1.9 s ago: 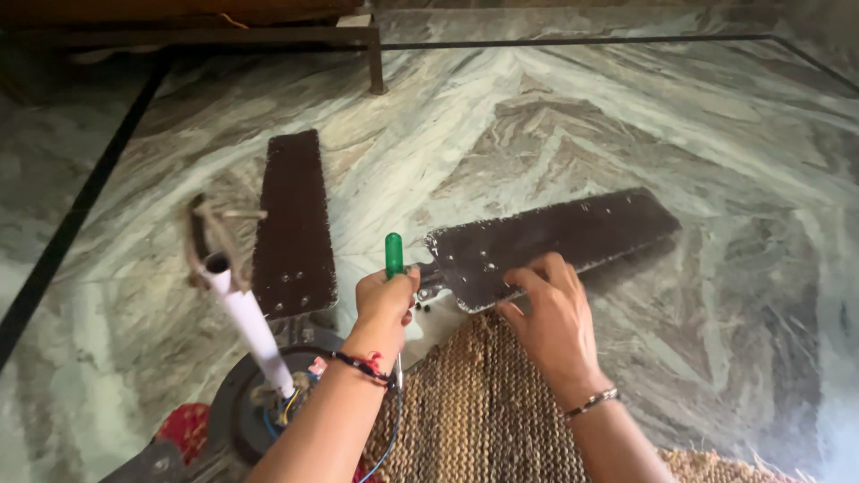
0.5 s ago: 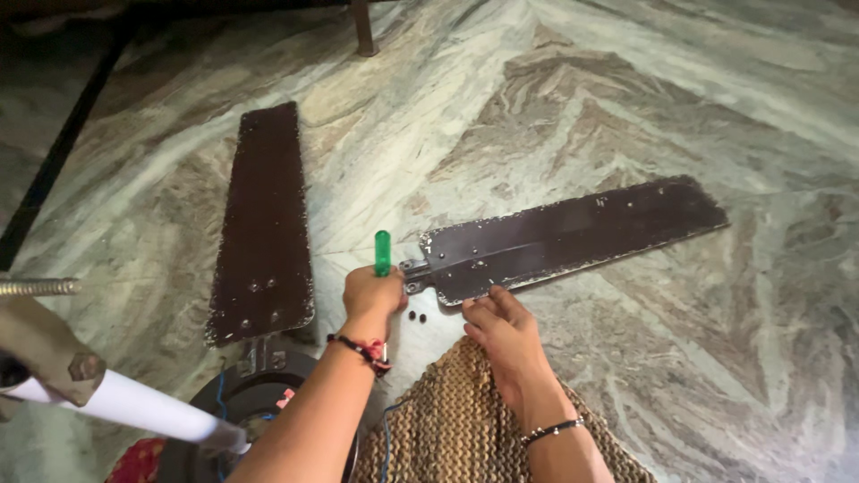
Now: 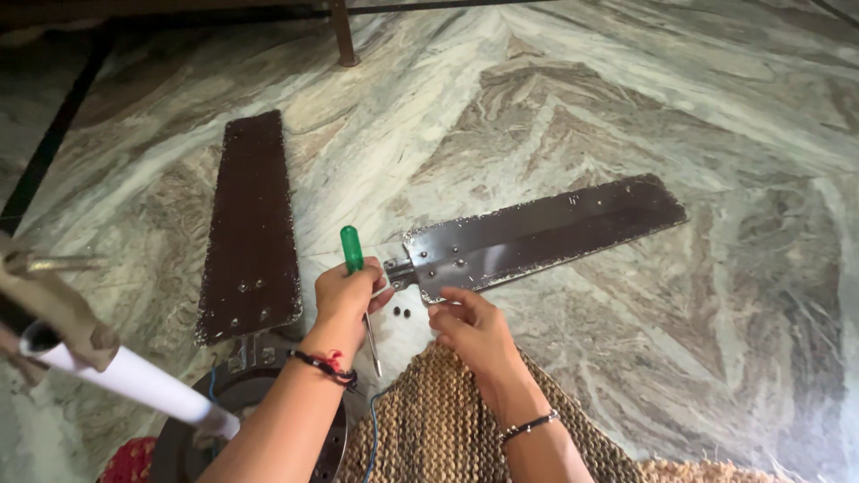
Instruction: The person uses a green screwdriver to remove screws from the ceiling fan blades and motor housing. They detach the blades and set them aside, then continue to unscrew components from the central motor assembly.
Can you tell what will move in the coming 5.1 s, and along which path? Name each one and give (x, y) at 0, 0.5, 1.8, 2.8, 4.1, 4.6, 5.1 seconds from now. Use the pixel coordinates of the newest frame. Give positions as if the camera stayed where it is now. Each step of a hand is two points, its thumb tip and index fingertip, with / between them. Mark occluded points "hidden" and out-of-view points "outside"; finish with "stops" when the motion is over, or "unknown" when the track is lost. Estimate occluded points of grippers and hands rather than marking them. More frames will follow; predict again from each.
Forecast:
green-handled screwdriver: (356, 266) (353, 310) (335, 387) (365, 358) (380, 348) (387, 361) (411, 353)
ceiling fan motor with white downrod and attached blades: (248, 429) (248, 429) (248, 429) (299, 389) (308, 403) (315, 402) (308, 416)
left hand: (376, 267)/(378, 265) (368, 306)/(372, 296) (256, 432)/(260, 404) (288, 439)/(189, 367) (279, 457)/(261, 357) (285, 453)/(286, 363) (275, 461)/(291, 374)
right hand: (435, 317)/(440, 293) (385, 363)/(382, 331) (350, 423)/(353, 385) (359, 388)/(366, 365) (378, 377)/(388, 356) (379, 392)/(387, 367) (395, 383)/(405, 362)

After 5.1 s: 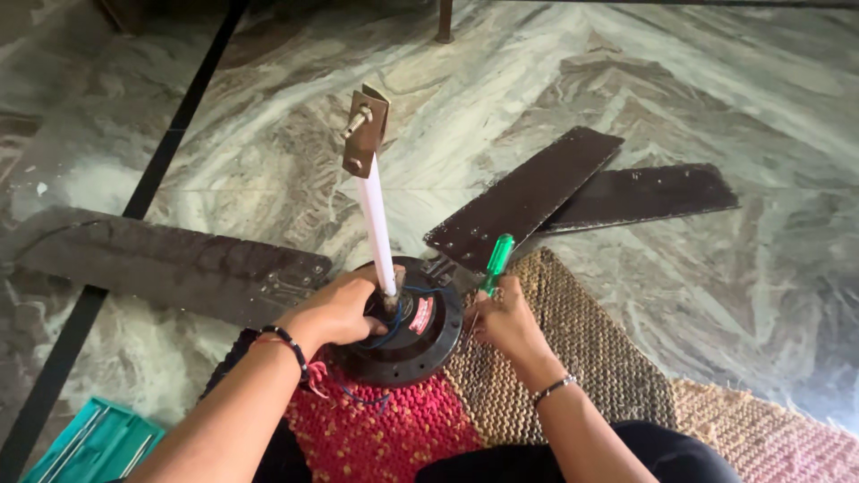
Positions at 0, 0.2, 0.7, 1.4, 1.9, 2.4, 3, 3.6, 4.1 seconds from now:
green-handled screwdriver: (493, 274) (502, 262) (512, 248) (539, 283) (495, 297) (482, 279) (482, 250) (461, 257) (455, 260)
ceiling fan motor with white downrod and attached blades: (395, 322) (393, 315) (394, 308) (389, 312) (387, 310) (388, 309) (390, 303) (380, 298) (380, 298)
left hand: (384, 331)/(401, 270) (399, 320)/(393, 271) (411, 303)/(399, 262) (395, 316)/(403, 264) (390, 314)/(388, 263) (388, 311)/(386, 258) (381, 300)/(358, 250) (414, 275)/(414, 263) (414, 280)/(423, 258)
right hand: (479, 293)/(485, 283) (488, 276)/(494, 266) (497, 250)/(514, 248) (504, 287)/(516, 289) (476, 300)/(477, 322) (465, 285)/(467, 318) (455, 266)/(458, 262) (427, 280)/(447, 267) (421, 281)/(447, 276)

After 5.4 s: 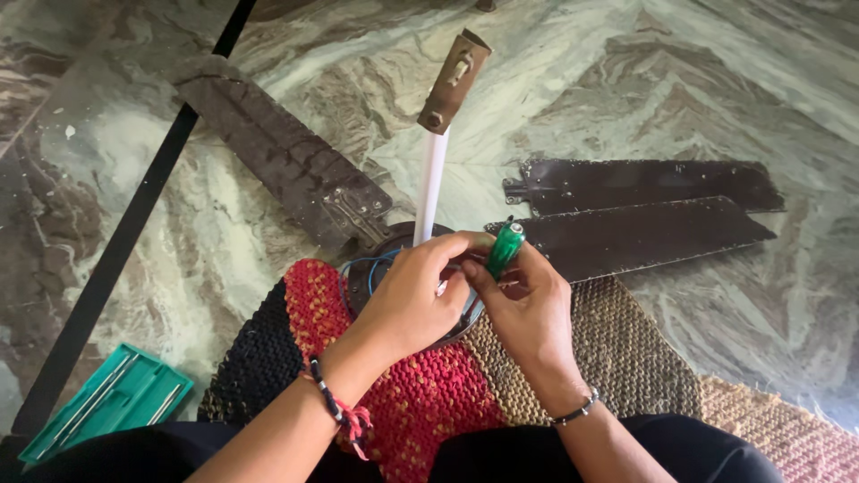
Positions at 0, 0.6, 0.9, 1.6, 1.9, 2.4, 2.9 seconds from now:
green-handled screwdriver: (502, 254) (504, 248) (496, 243) (480, 240) stops
left hand: (463, 276)/(490, 243) (500, 264)/(521, 211) (500, 259)/(510, 216) (479, 254)/(484, 212) (475, 255)/(490, 193) (487, 260)/(490, 221) (485, 262)/(482, 220)
right hand: (466, 265)/(482, 248) (488, 277)/(486, 259) (480, 280)/(483, 264) (473, 277)/(479, 251) stops

